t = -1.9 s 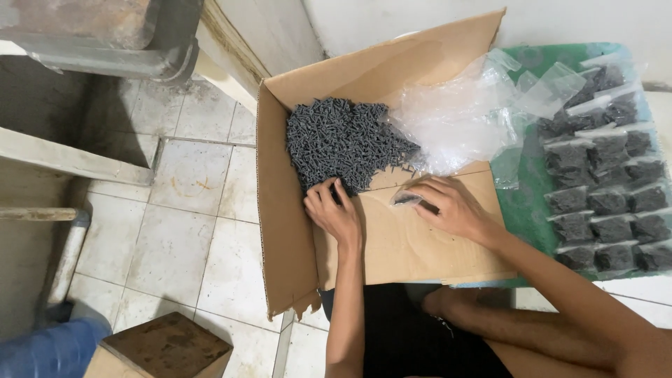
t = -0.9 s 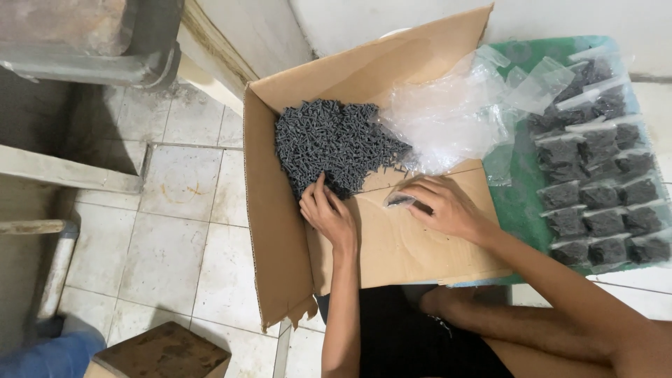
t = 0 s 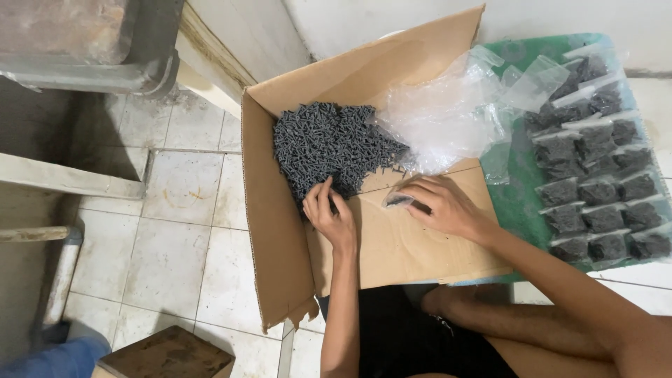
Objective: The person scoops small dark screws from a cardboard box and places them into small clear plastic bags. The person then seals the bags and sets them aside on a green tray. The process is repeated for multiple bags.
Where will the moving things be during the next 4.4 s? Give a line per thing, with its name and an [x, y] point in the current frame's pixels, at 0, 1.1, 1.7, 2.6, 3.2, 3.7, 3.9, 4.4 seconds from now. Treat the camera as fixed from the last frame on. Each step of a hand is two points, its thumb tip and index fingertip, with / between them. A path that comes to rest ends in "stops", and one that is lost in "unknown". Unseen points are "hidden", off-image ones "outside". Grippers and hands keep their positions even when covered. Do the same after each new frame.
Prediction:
left hand: [328, 190]/[331, 179] [384, 201]/[384, 189] [402, 208]/[405, 208] [389, 217]/[391, 211] [383, 230]/[387, 223] [382, 225]/[386, 215] [382, 228]/[386, 218] [387, 220]/[387, 212]
right hand: [403, 206]/[394, 195] [407, 205]/[396, 194] [407, 205]/[401, 198] [408, 205]/[398, 197] [406, 208]/[398, 203] [406, 209]/[402, 205] stops

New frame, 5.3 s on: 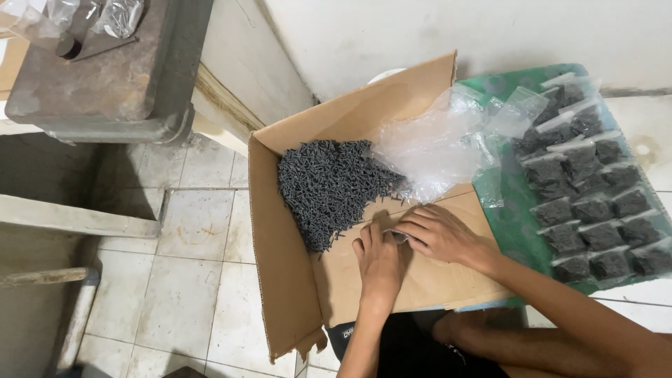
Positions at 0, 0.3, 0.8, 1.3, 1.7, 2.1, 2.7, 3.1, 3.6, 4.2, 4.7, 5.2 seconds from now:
small clear plastic bag: [397, 236] [398, 236] [400, 234] [401, 234] [402, 233] [395, 232] [392, 232] [393, 233] [393, 232] [382, 213] [377, 202] [379, 206]
left hand: [397, 249]/[392, 239] [406, 247]/[398, 240] [400, 244]/[397, 238] [397, 244]/[398, 240] [393, 245]/[393, 242] [320, 206]/[318, 197] [316, 198]/[318, 197] [311, 190]/[311, 187] [326, 196]/[328, 196] [355, 220]/[357, 217] [362, 207]/[365, 203] [365, 209]/[368, 205]
right hand: [405, 233]/[398, 230] [406, 232]/[397, 229] [404, 236]/[399, 229] [400, 234]/[401, 231] [400, 235]/[401, 231] [398, 235]/[397, 230] [396, 236]/[395, 229] [398, 235]/[394, 228] [398, 235]/[394, 229] [393, 217]/[384, 208] [385, 204]/[373, 188] [388, 206]/[375, 194]

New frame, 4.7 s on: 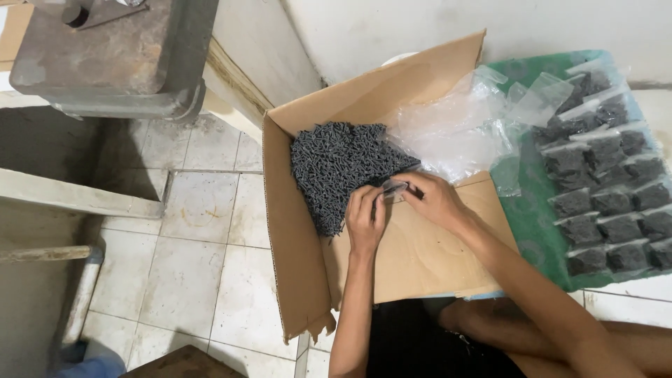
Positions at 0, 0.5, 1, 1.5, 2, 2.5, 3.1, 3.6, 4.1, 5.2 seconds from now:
left hand: [378, 193]/[382, 190] [382, 196]/[385, 192] [373, 196]/[380, 189] [384, 201]/[381, 186] [366, 201]/[368, 191] [350, 202]/[349, 200] [380, 200]/[382, 197] [383, 195]/[385, 190] [388, 194]/[388, 189] [383, 199]/[380, 182]

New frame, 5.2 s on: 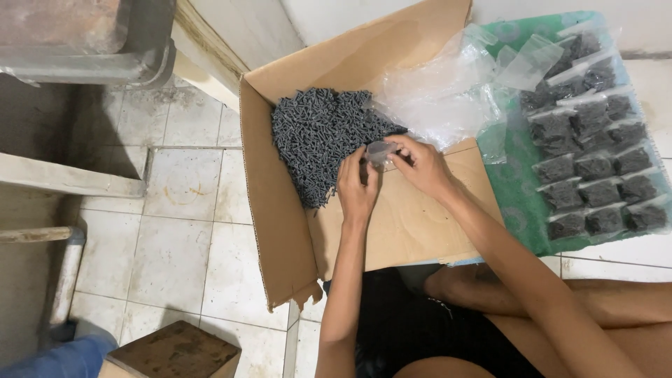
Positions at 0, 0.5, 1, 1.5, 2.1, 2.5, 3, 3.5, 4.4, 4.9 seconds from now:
left hand: [367, 165]/[364, 148] [364, 164]/[359, 146] [368, 165]/[363, 146] [363, 166]/[361, 145] [359, 166]/[358, 152] [337, 168]/[333, 162] [339, 165]/[338, 164] [370, 165]/[368, 163] [371, 163]/[369, 159] [336, 169]/[336, 164]

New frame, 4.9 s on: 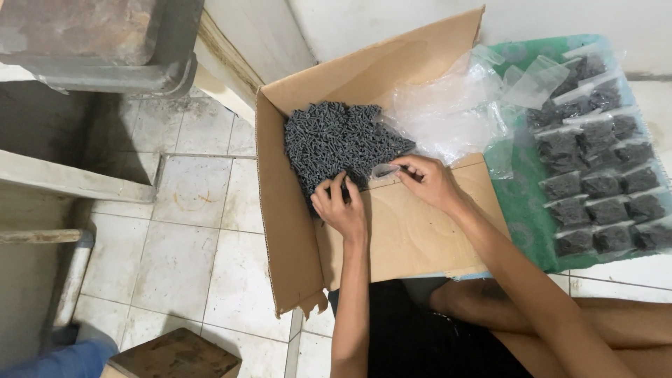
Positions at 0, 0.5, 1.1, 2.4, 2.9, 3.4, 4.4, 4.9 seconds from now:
left hand: [344, 180]/[344, 176] [348, 177]/[346, 178] [349, 179]/[351, 177] [373, 180]/[378, 174] [374, 177]/[380, 169] [374, 176]/[380, 168] [339, 177]/[335, 173] [332, 184]/[332, 175]

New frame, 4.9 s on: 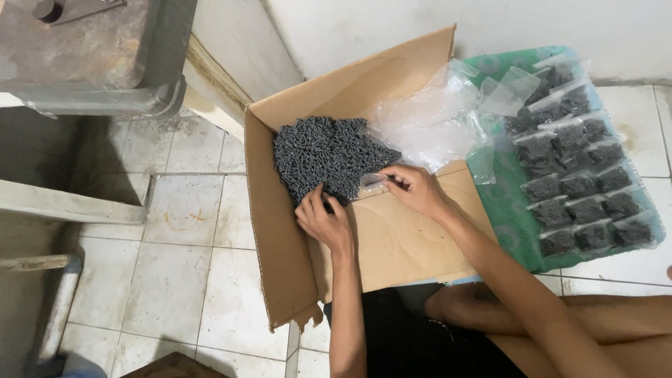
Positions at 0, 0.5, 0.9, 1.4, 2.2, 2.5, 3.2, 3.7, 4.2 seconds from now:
left hand: [323, 196]/[324, 188] [320, 196]/[320, 187] [331, 197]/[329, 193] [348, 194]/[345, 196] [344, 193]/[343, 194] [357, 188]/[360, 183] [372, 188]/[378, 184] [368, 188]/[374, 183] [368, 188]/[371, 182]

